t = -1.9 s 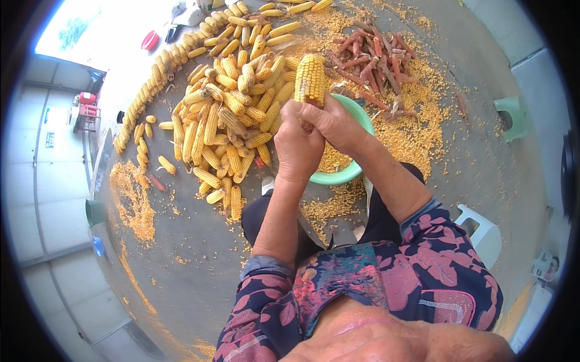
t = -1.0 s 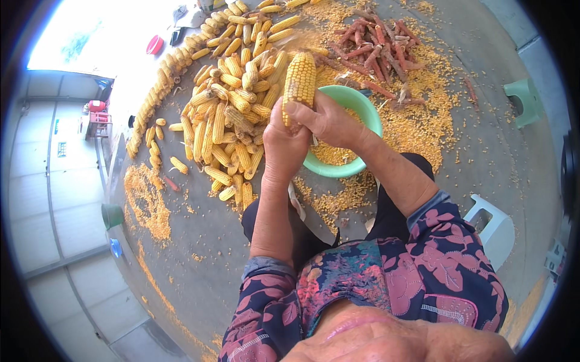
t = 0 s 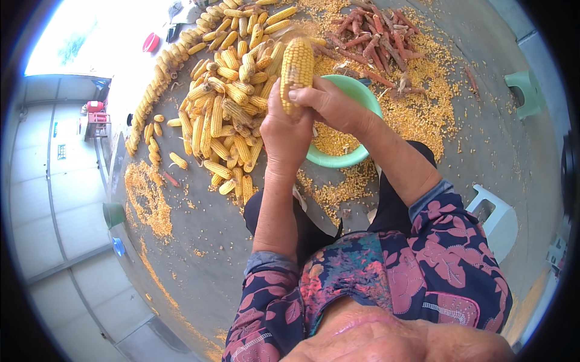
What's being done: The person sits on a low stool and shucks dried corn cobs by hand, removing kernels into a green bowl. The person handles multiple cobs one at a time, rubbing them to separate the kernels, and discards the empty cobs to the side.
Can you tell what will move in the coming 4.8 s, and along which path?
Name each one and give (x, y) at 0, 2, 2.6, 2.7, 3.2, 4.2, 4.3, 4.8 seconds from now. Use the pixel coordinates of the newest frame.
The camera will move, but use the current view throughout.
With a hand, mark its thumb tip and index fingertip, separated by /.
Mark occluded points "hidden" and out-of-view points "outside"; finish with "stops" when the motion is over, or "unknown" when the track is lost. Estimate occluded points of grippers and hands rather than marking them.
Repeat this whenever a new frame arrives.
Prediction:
yellow dried corn cob: (295, 77) (301, 76) (316, 75) (312, 77) (318, 77) (316, 82) (316, 84) (319, 79)
left hand: (310, 105)/(279, 81) (309, 100)/(288, 76) (317, 90)/(325, 90) (318, 91)/(324, 93) (302, 85)/(319, 85) (303, 88)/(322, 84) (303, 87)/(321, 84) (313, 88)/(324, 84)
right hand: (292, 93)/(284, 93) (311, 71)/(291, 74) (322, 48)/(299, 56) (316, 52)/(299, 56) (327, 41)/(302, 56) (319, 45)/(302, 56) (316, 47)/(301, 56) (318, 47)/(306, 53)

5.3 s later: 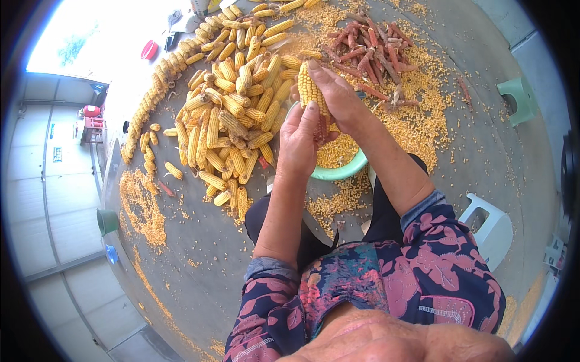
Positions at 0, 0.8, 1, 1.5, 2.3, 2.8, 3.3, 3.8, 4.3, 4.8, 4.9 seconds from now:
yellow dried corn cob: (312, 99) (314, 101) (313, 101) (315, 101) (316, 102) (317, 100) (319, 99) (315, 102) (309, 110) (323, 103) (324, 100)
left hand: (311, 104)/(323, 109) (307, 104)/(319, 117) (306, 104)/(318, 119) (305, 99)/(319, 110) (299, 100)/(320, 100) (311, 108)/(322, 101) (320, 113)/(327, 109) (313, 115)/(323, 107) (315, 125)/(325, 111) (327, 111)/(335, 111) (327, 109)/(335, 111)
right hand: (314, 62)/(298, 77) (313, 65)/(301, 80) (313, 65)/(301, 81) (312, 64)/(302, 76) (324, 60)/(301, 79) (328, 55)/(301, 75) (323, 57)/(303, 71) (316, 60)/(297, 77) (300, 75)/(294, 83) (319, 68)/(308, 78) (320, 66)/(312, 80)

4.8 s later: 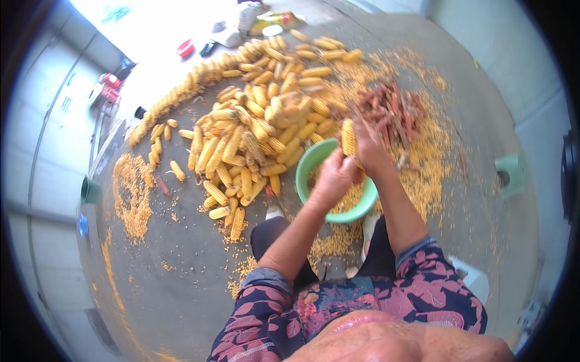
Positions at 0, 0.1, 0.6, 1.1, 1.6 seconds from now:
yellow dried corn cob: (351, 148) (352, 146) (355, 156) (357, 152) (338, 154)
left hand: (353, 156)/(358, 158) (353, 154)/(358, 157) (353, 160)/(362, 163) (362, 159)/(365, 162) (333, 151)/(340, 161)
right hand: (357, 118)/(344, 124) (358, 117)/(347, 127) (360, 121)/(347, 131) (368, 116)/(351, 125) (348, 122)/(334, 132)

